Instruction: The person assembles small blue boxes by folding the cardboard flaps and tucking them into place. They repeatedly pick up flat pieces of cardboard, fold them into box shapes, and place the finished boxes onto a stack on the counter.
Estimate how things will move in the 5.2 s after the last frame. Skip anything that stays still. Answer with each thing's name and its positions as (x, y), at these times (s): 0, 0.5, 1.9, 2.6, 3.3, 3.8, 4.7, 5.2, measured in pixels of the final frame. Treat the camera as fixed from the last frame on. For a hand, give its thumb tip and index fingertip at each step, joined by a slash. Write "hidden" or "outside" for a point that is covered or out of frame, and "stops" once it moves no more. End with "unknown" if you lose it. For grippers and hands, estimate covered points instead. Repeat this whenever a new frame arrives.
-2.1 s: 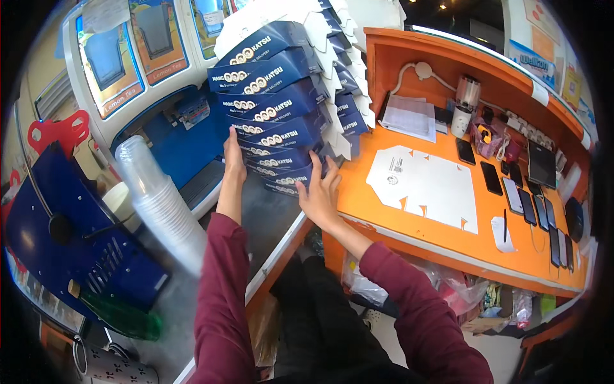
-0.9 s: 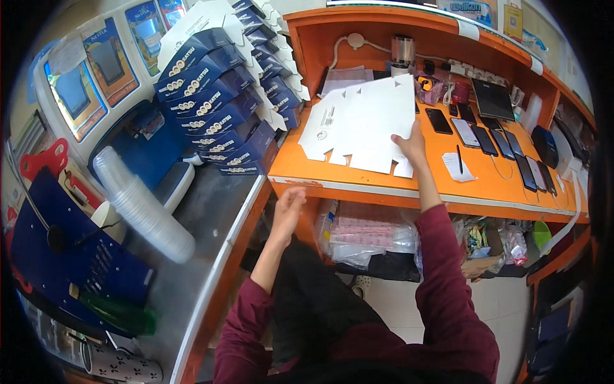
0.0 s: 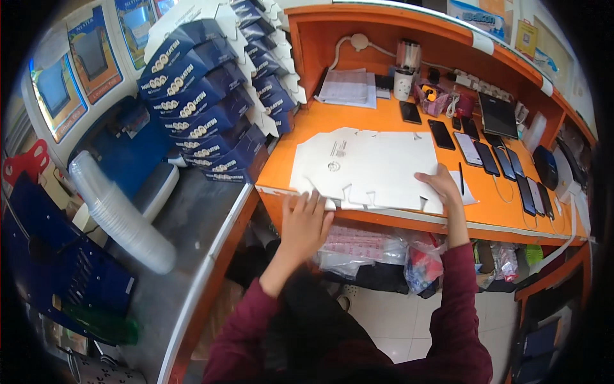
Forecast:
stack of flat white cardboard box blanks: (367, 170) (341, 222) (298, 304) (314, 312) (312, 294) (311, 305) (297, 328) (304, 332)
left hand: (326, 214)/(318, 200) (286, 240)/(285, 227) (239, 321)/(231, 304) (247, 333)/(231, 306) (280, 330)/(276, 320) (263, 325)/(253, 314) (257, 298)/(259, 280) (282, 318)/(281, 311)
right hand: (413, 174)/(419, 164) (408, 227)/(423, 197) (346, 315)/(342, 302) (376, 309)/(372, 295) (367, 300)/(375, 280) (354, 326)/(353, 318) (324, 319)/(326, 312) (342, 321)/(349, 305)

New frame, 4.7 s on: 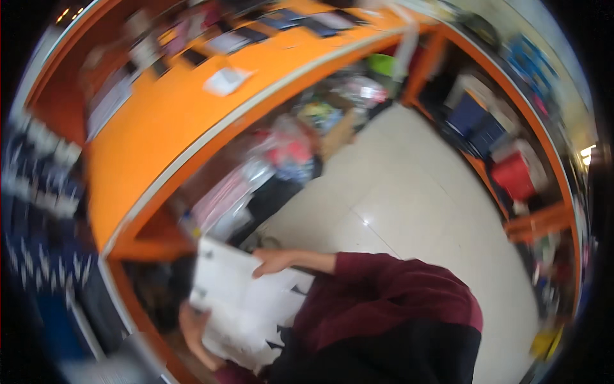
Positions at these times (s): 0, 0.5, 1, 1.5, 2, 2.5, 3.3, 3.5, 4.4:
stack of flat white cardboard box blanks: (248, 302) (253, 301) (254, 307) (252, 315) (255, 317) (241, 302) (237, 286) (233, 286) (231, 288)
left hand: (206, 313)/(191, 300) (234, 307)/(225, 303) (223, 296)/(209, 289) (240, 281)/(228, 274) (250, 281)/(239, 278) (214, 278)/(205, 273) (259, 298)/(258, 293) (255, 292)/(255, 291) (262, 327)/(256, 319)
right hand: (252, 277)/(250, 270) (265, 264)/(257, 247) (234, 256)/(209, 255) (235, 244)/(221, 245) (264, 262)/(247, 260) (272, 263)/(266, 250) (272, 265)/(274, 249) (270, 265)/(273, 248) (268, 261)/(268, 249)

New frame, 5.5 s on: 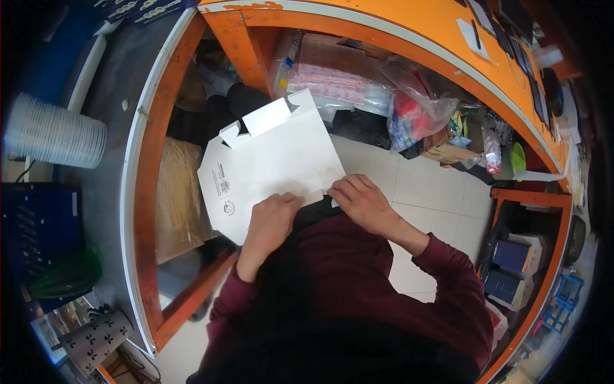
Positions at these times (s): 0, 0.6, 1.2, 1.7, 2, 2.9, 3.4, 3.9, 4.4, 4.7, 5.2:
stack of flat white cardboard box blanks: (272, 168) (249, 178) (224, 226) stops
blue and white cardboard box: hidden hidden (277, 182) (270, 180) (265, 181) (257, 175) (271, 156) (252, 172) (292, 162) (291, 167) (288, 169)
left hand: (292, 210)/(301, 202) (295, 217)/(300, 208) (296, 212)/(298, 214) (297, 203)/(299, 200) (297, 213)/(297, 212) (271, 221)/(262, 215) (278, 213)/(273, 190) (273, 223)/(264, 175) (276, 216)/(279, 216) (288, 203)/(291, 210) (274, 211)/(270, 205)
right hand: (343, 204)/(331, 190) (326, 180)/(322, 160) (350, 211)/(349, 199) (330, 193)/(326, 192) (320, 200)/(316, 200) (306, 209)/(291, 210) (319, 154)/(322, 135) (296, 196)/(304, 158) (326, 159)/(320, 149) (311, 175)/(306, 155) (311, 161)/(315, 148)

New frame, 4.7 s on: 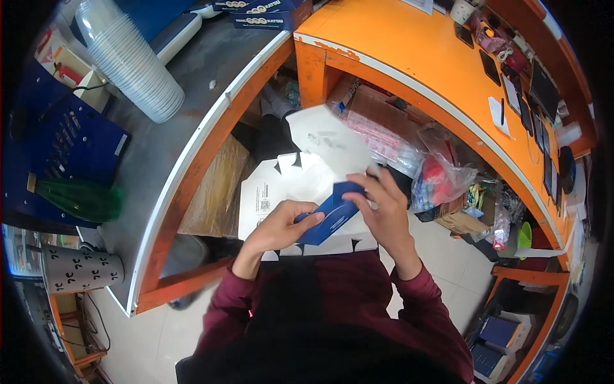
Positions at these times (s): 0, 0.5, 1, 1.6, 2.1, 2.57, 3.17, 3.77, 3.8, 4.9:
blue and white cardboard box: (334, 187) (331, 188) (331, 170) outside hidden hidden hidden hidden hidden hidden
left hand: (322, 216)/(321, 225) (309, 218)/(307, 213) (317, 197)/(320, 180) (271, 30)/outside unknown
right hand: (349, 197)/(351, 179) (351, 187)/(357, 178) (352, 188)/(359, 181) (353, 147)/(381, 107) (314, 211)/(318, 190) (341, 206)/(339, 198) (374, 245)/(370, 232) (338, 219)/(339, 216) (339, 220)/(338, 217) (329, 222)/(335, 202)

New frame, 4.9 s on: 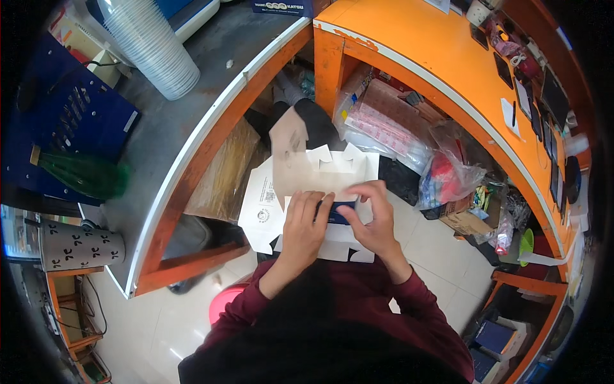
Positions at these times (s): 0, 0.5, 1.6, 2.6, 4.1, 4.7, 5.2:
blue and white cardboard box: (321, 178) (334, 170) (355, 182) (350, 182) hidden hidden hidden
left hand: (320, 221)/(328, 194) (317, 237)/(321, 214) (317, 220)/(323, 216) (317, 215)/(317, 205) (328, 238)/(338, 230) (325, 219)/(329, 216) (338, 210)/(338, 213)
right hand: (341, 207)/(349, 187) (384, 193)/(386, 164) (386, 191)/(385, 178) (365, 185)/(375, 176) unknown

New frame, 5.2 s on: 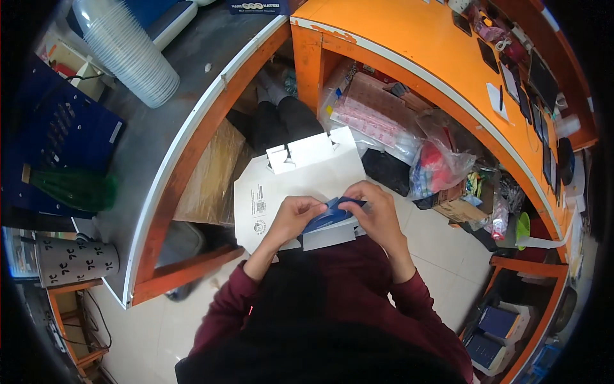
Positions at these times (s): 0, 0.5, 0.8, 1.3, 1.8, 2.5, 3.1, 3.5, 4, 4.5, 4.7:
blue and white cardboard box: (302, 187) (303, 187) (303, 185) (298, 187) (287, 173) (301, 171) (332, 161) (321, 174) (331, 179) (328, 178) (341, 169)
left hand: (325, 206)/(326, 209) (331, 207)/(336, 211) (332, 207)/(337, 210) (285, 223)/(283, 212) (274, 209)/(272, 207) (301, 227)/(309, 207) (278, 243)/(309, 188) (314, 239)/(331, 209) (323, 207)/(323, 214) (324, 206)/(323, 199) (298, 211)/(293, 200)
right hand: (345, 206)/(349, 201) (337, 215)/(339, 212) (336, 222)/(332, 220) (344, 201)/(339, 193) (319, 207)/(306, 204) (354, 180)/(364, 151) (320, 219)/(354, 180) (341, 185)/(334, 171) (350, 193)/(354, 168) (348, 193)/(353, 178) (357, 174)/(368, 166)

